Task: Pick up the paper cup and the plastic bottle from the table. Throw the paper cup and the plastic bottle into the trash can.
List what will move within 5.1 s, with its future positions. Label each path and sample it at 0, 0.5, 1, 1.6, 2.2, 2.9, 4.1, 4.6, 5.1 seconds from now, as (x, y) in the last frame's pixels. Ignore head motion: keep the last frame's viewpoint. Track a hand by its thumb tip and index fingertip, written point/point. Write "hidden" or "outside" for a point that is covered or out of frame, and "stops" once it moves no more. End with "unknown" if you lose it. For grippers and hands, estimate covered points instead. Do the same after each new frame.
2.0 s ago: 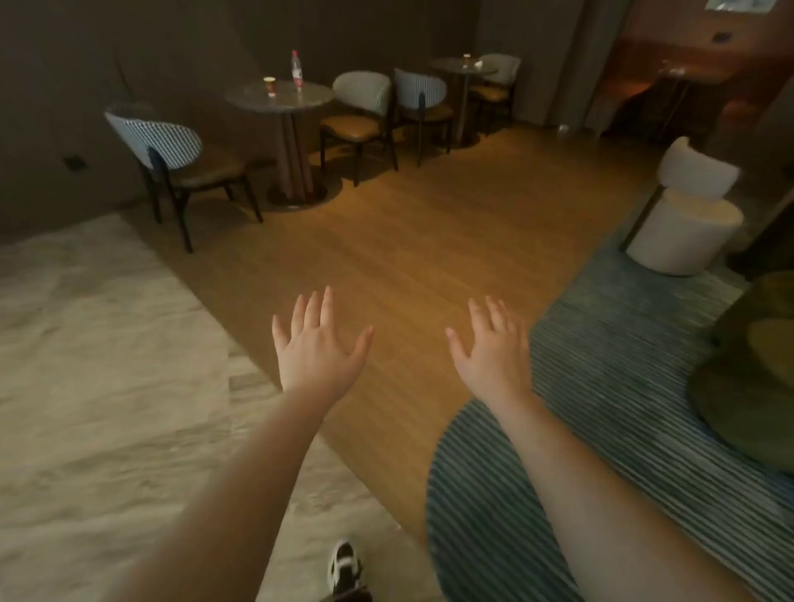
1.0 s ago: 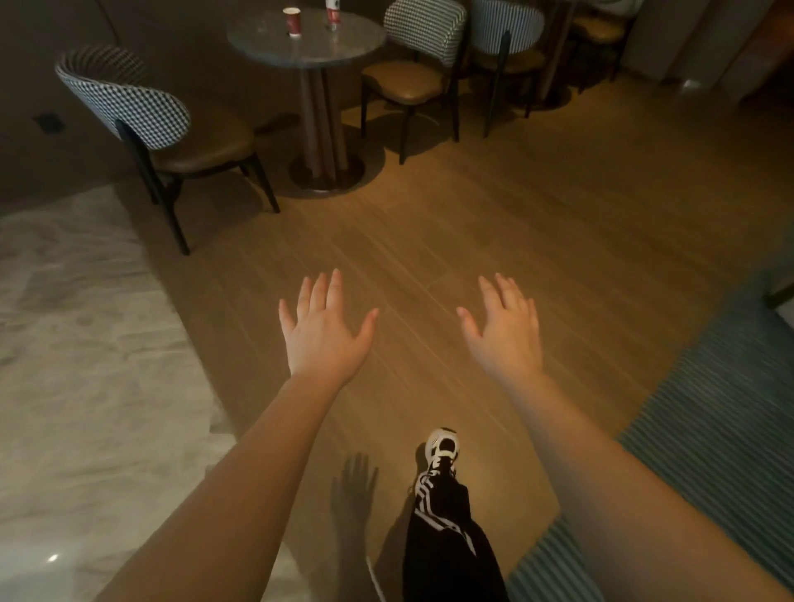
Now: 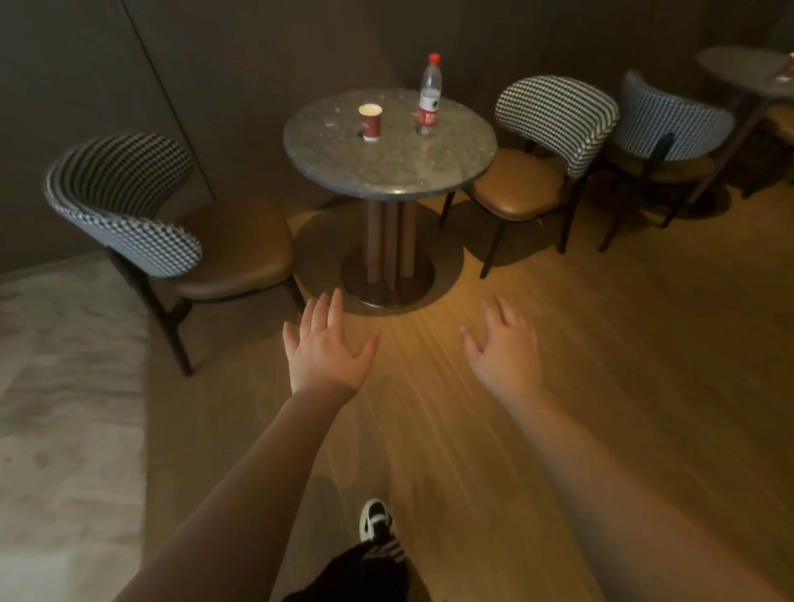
red paper cup: (370, 122) (370, 122) (370, 122) (370, 122) (405, 111) (523, 170) outside hidden hidden
clear plastic bottle with red cap: (429, 96) (429, 96) (429, 96) (431, 95) (466, 104) (556, 214) hidden hidden hidden
left hand: (374, 326)/(335, 287) (382, 174)/(355, 152) (391, 103)/(369, 89) (388, 120)/(363, 98) (412, 113)/(400, 97) (520, 178)/(536, 154) unknown
right hand: (463, 325)/(485, 297) (440, 180)/(454, 166) (436, 109)/(444, 101) (415, 88)/(445, 78) (450, 95)/(474, 89) (543, 197)/(573, 209) unknown

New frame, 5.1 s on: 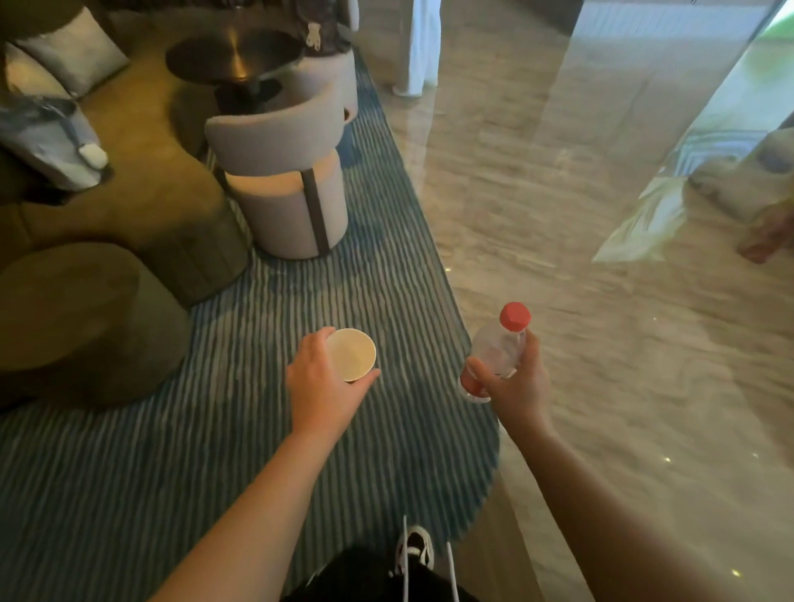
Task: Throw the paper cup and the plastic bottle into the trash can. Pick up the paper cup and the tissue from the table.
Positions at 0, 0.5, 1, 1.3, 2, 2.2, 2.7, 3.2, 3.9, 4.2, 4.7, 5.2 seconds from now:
red paper cup: (350, 355) (354, 189) (362, 100) (365, 74) (341, 64) (332, 68) (330, 79) (325, 97) (334, 106) (334, 106) hidden hidden
clear plastic bottle with red cap: (495, 351) (450, 205) (441, 127) (437, 89) (393, 60) (371, 57) (341, 78) (336, 97) (331, 125) (331, 125) (331, 125) hidden
left hand: (378, 371)/(335, 329) (375, 174)/(345, 150) (380, 76)/(357, 56) (384, 45)/(364, 33) (357, 32)/(339, 25) (344, 34)/(326, 27) (333, 36)/(316, 38) (326, 54)/(313, 61) (323, 39)/(316, 49) (324, 17)/(319, 28) (357, 17)/(362, 27) (378, 54)/(388, 71)
right hand: (468, 357)/(510, 323) (424, 157)/(448, 139) (418, 64)/(437, 55) (422, 32)/(437, 22) (384, 7)/outside (362, 3)/outside (332, 18)/(329, 15) (325, 40)/(320, 35) (326, 39)/(317, 41) (319, 17)/(307, 21) (335, 16)/(323, 25) (339, 63)/(326, 71)

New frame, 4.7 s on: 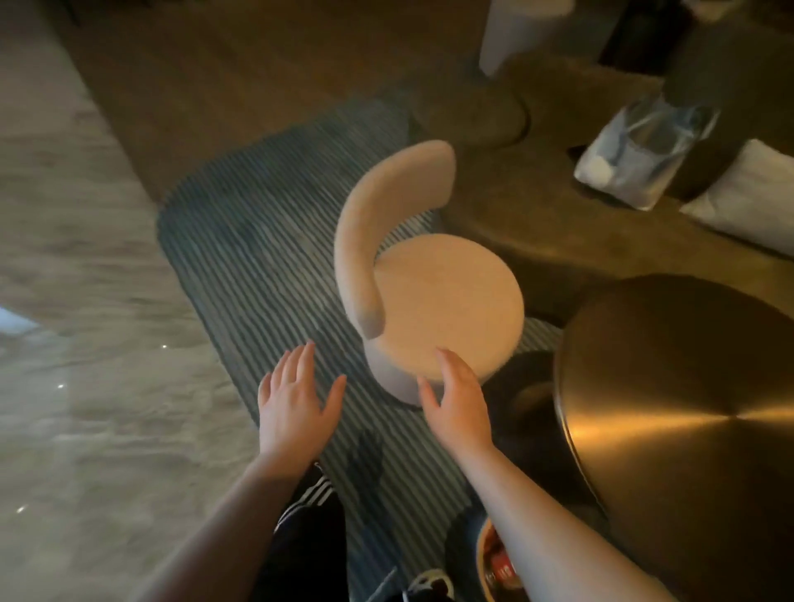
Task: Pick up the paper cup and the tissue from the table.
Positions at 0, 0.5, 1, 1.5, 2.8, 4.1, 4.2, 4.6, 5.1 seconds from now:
left hand: (342, 373)/(310, 339) (196, 175)/(175, 161) (224, 62)/(207, 52) outside outside outside outside outside outside
right hand: (419, 374)/(435, 344) (279, 176)/(297, 164) (284, 78)/(298, 77) outside outside outside outside outside outside

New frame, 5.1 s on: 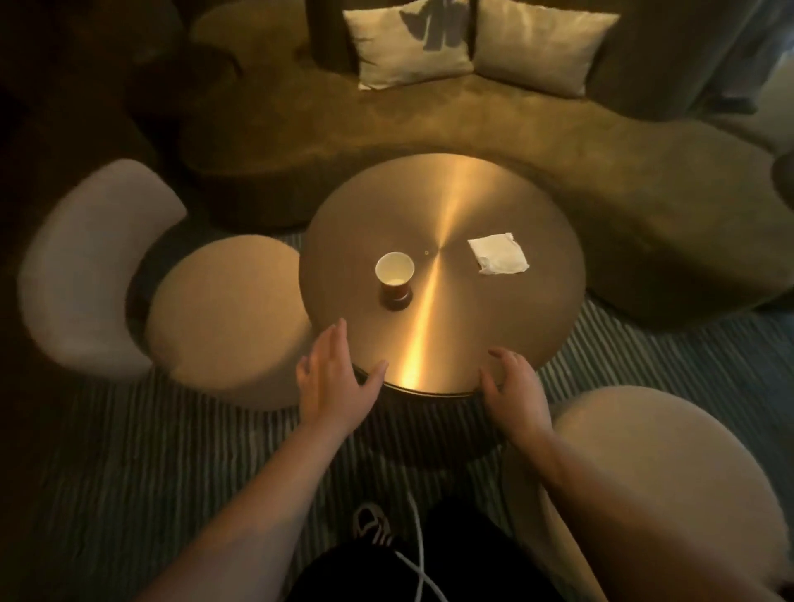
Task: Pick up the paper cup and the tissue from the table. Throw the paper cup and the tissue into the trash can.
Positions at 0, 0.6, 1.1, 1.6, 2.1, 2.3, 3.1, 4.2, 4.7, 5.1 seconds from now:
red paper cup: (395, 276) (395, 276) (410, 261) (423, 263) (478, 351) (550, 433) outside outside outside outside
white folded tissue: (499, 254) (499, 254) (492, 254) (501, 283) (565, 386) (645, 507) outside outside outside outside
left hand: (384, 356)/(340, 316) (424, 279)/(389, 235) (430, 265)/(404, 234) (443, 268)/(420, 235) (499, 377)/(483, 322) (572, 473)/(567, 401) outside outside outside outside
right hand: (481, 365)/(490, 347) (493, 260)/(507, 242) (481, 265)/(490, 243) (512, 283)/(506, 275) (566, 403)/(572, 382) (641, 533)/(653, 510) outside outside outside outside

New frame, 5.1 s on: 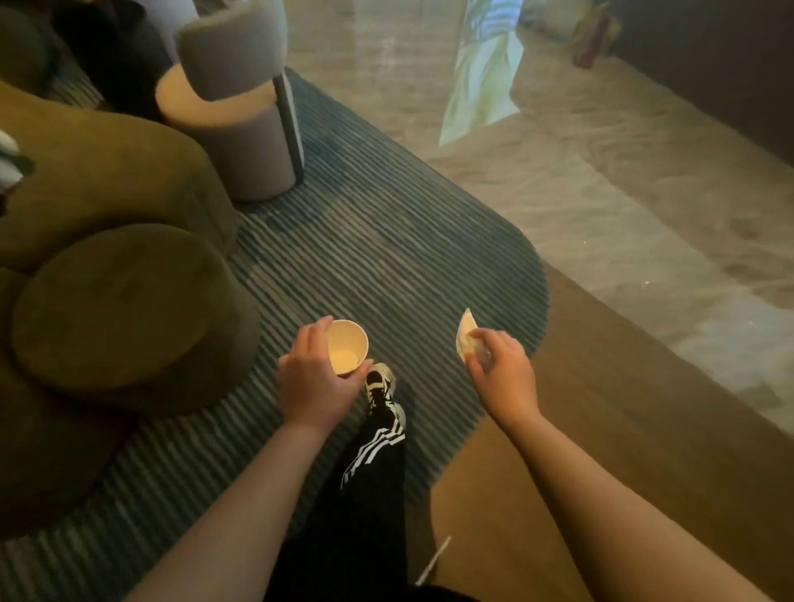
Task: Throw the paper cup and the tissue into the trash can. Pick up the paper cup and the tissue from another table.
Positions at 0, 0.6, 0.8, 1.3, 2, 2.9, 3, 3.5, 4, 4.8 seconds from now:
red paper cup: (344, 348) (348, 109) (354, 70) outside outside outside outside (206, 6) (206, 6) hidden
white folded tissue: (469, 336) (421, 71) (418, 34) outside outside outside outside outside outside hidden
left hand: (374, 363)/(333, 321) (368, 83)/(339, 60) (373, 43)/(347, 25) outside outside outside outside outside/(189, 1) outside outside
right hand: (469, 353)/(470, 332) (422, 78)/(421, 70) (419, 41)/(417, 35) outside outside outside outside outside outside outside

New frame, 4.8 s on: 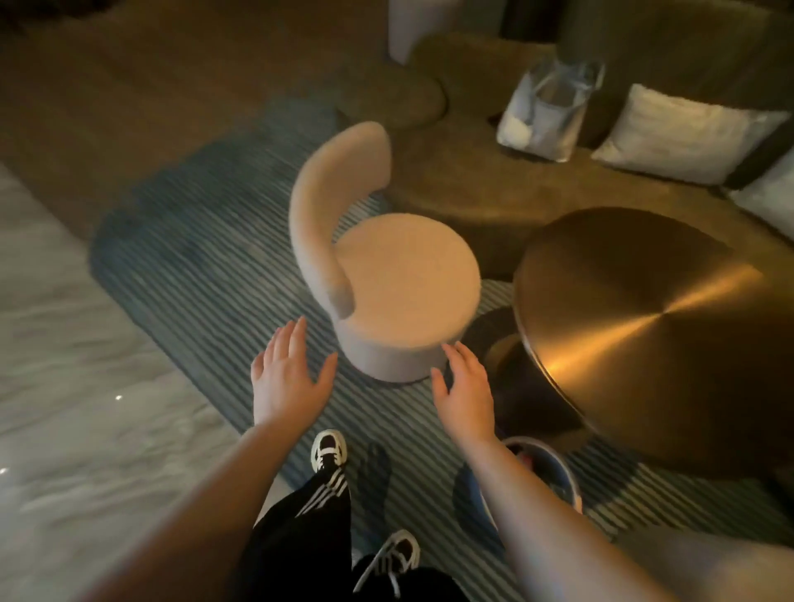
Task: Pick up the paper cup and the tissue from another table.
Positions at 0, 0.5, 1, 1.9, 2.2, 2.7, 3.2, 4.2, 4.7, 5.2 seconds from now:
left hand: (334, 350)/(300, 315) (172, 272)/(135, 254) (97, 120)/(70, 106) outside outside outside outside outside outside outside
right hand: (432, 368)/(443, 344) (277, 263)/(284, 246) (189, 125)/(200, 117) outside outside outside outside outside outside outside

